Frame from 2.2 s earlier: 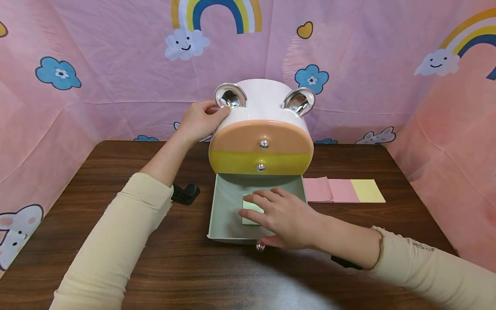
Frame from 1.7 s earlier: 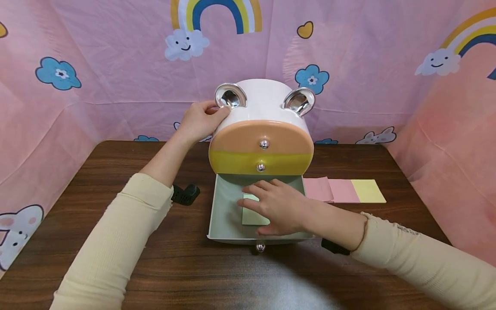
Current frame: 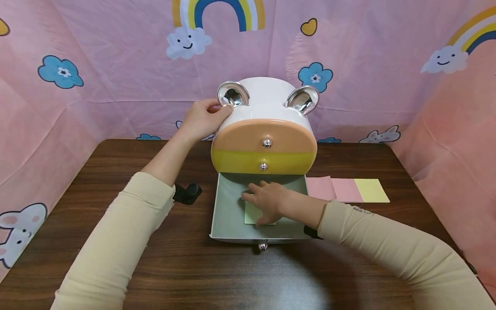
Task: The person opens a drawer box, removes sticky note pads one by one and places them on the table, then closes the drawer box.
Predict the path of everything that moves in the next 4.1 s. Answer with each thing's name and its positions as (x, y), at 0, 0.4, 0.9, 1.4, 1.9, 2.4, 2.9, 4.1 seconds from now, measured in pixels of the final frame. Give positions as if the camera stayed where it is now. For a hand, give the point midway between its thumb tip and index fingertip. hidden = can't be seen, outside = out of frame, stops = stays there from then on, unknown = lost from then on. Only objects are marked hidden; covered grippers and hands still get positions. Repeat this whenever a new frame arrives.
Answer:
light green sticky note pad: (260, 208) (259, 208) (259, 208) (262, 208) (264, 207) (266, 207) (273, 209) (300, 200)
right hand: (243, 212) (242, 213) (242, 213) (245, 213) (247, 212) (250, 211) (255, 213) (282, 205)

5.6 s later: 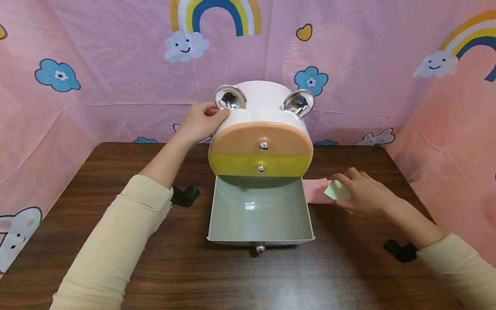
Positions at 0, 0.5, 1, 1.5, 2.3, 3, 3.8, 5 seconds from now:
light green sticky note pad: (340, 193) (354, 188) (365, 187) (374, 184) (384, 185) (388, 189) stops
right hand: (325, 190) (339, 185) (349, 182) (360, 180) (371, 179) (376, 182) stops

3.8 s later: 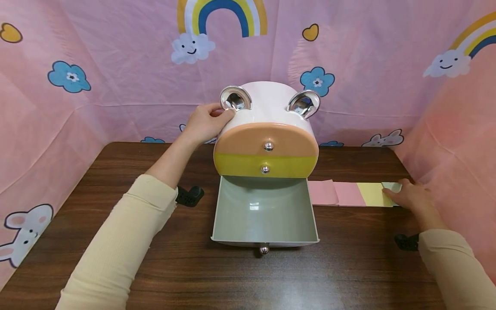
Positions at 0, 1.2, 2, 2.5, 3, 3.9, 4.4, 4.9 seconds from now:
right hand: (384, 185) (384, 187) (387, 186) (380, 185) (374, 183) (349, 182) (328, 189) (307, 203)

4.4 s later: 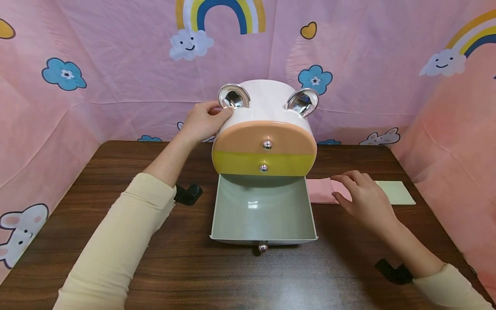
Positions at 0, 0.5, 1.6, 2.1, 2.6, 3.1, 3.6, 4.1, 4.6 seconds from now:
green plastic drawer with silver knob: (263, 212) (263, 212) (263, 212) (263, 212) (263, 213) (263, 212) (263, 211) (263, 207) (263, 202)
right hand: (326, 187) (305, 201) (261, 249) (249, 263) (252, 258) (253, 252) (253, 250) (252, 241) (253, 230)

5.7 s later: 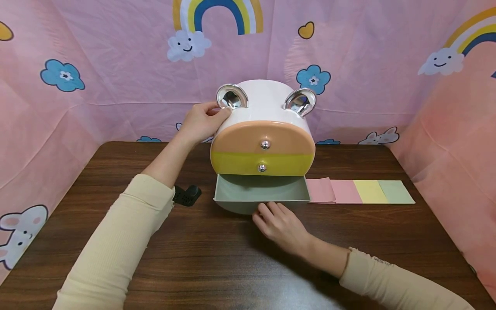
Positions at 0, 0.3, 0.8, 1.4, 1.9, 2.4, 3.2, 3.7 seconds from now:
green plastic drawer with silver knob: (261, 194) (262, 192) (261, 189) (261, 188) (260, 186) (260, 183) stops
right hand: (254, 213) (254, 208) (254, 202) (253, 198) (252, 192) (252, 187) stops

